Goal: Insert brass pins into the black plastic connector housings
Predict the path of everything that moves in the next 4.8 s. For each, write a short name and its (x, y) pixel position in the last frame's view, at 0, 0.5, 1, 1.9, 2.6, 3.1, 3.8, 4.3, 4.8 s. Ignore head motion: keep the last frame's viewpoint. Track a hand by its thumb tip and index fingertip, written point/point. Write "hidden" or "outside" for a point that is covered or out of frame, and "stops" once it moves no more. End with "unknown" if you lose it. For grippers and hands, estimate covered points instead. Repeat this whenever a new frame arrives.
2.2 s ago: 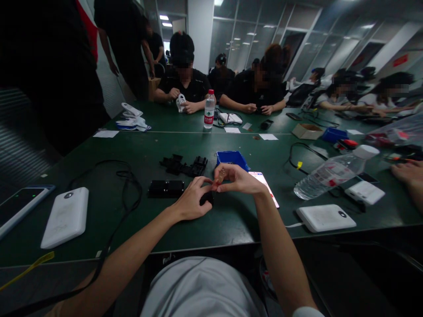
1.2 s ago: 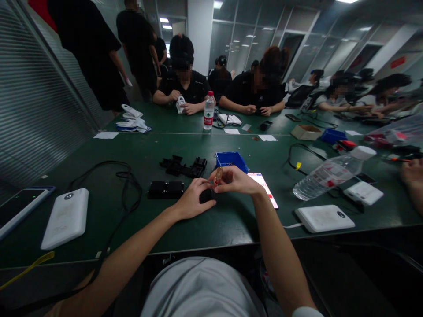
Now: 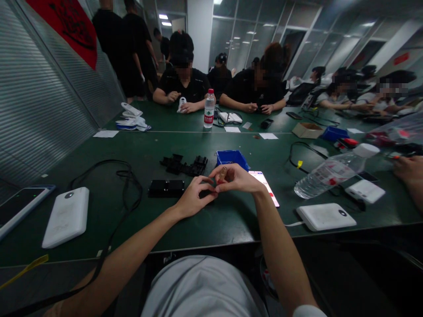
left hand: (216, 195)/(217, 194) (214, 202)/(217, 187) (207, 195)/(216, 185) (215, 195)/(216, 191) (211, 197)/(218, 187) (216, 193)/(218, 191) (214, 203)/(217, 191) (216, 194)/(220, 192) (216, 197)/(218, 190)

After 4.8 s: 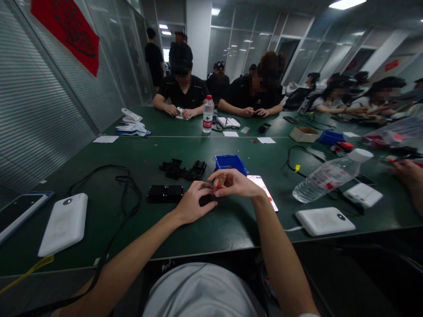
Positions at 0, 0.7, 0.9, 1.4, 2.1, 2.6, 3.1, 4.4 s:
right hand: (215, 197)/(208, 182) (217, 196)/(216, 192) (216, 196)/(212, 191) (215, 196)/(214, 191) (215, 193)/(207, 184) (213, 196)/(205, 183) (214, 196)/(208, 184) (216, 197)/(211, 188)

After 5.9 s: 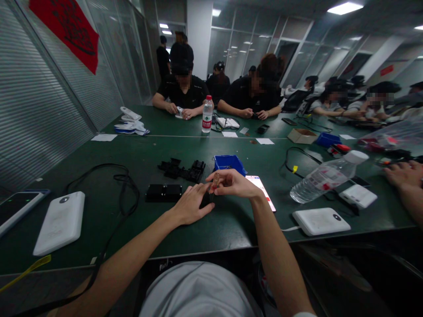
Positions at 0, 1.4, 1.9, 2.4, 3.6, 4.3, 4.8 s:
small screwdriver with amber handle: (214, 185) (224, 163) (225, 161) (229, 159) (211, 177) (208, 185) (207, 186)
left hand: (213, 204)/(213, 190) (206, 206)/(216, 192) (200, 209)/(217, 189) (200, 209)/(218, 190) (208, 209)/(214, 197) (214, 213)/(215, 197) (214, 211)/(215, 197)
right hand: (213, 194)/(207, 184) (221, 167)/(222, 160) (222, 163)/(224, 147) (227, 159)/(227, 149) (214, 179)/(208, 173) (213, 188)/(205, 183) (209, 188)/(207, 183)

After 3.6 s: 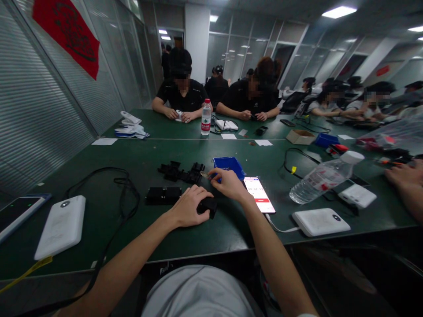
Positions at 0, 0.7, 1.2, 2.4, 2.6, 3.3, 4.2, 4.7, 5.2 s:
small screwdriver with amber handle: (210, 179) (207, 187) (206, 188) (209, 188) stops
right hand: (213, 181)/(207, 176) (212, 190)/(205, 186) (208, 190)/(206, 186) (214, 189)/(212, 189) (214, 191)/(210, 191) (231, 172)/(227, 166) (226, 177)/(222, 169) (234, 170)/(226, 161) (220, 174)/(215, 161)

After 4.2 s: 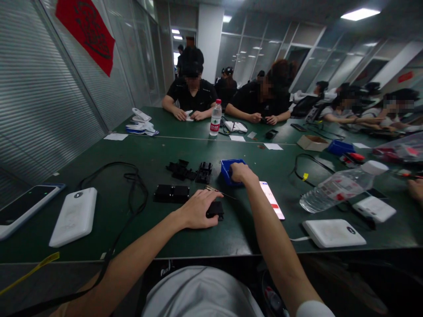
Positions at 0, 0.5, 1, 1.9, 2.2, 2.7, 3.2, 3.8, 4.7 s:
left hand: (216, 217)/(223, 198) (216, 217)/(224, 198) (216, 217)/(223, 199) (215, 194)/(218, 187) (214, 191)/(215, 191) (212, 189)/(212, 191) (219, 197)/(218, 198) (221, 214)/(226, 201) (219, 216)/(223, 201)
right hand: (235, 179)/(231, 171) (244, 173)/(235, 163) (231, 177)/(227, 162) (221, 191)/(213, 176) (219, 193)/(210, 178) (219, 192)/(210, 179) (224, 200)/(214, 188) (231, 208)/(222, 197) (226, 205)/(215, 194)

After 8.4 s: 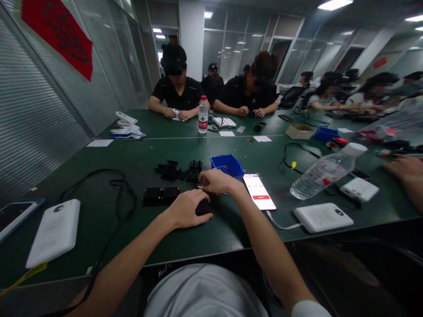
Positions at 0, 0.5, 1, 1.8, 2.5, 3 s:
small screwdriver with amber handle: (206, 188) (213, 187) (216, 182) (217, 180) (213, 181) (211, 182)
right hand: (205, 189)/(200, 185) (205, 187)/(201, 184) (218, 173)/(212, 176) (223, 169)/(215, 176) (218, 170)/(212, 183) (214, 175)/(211, 184)

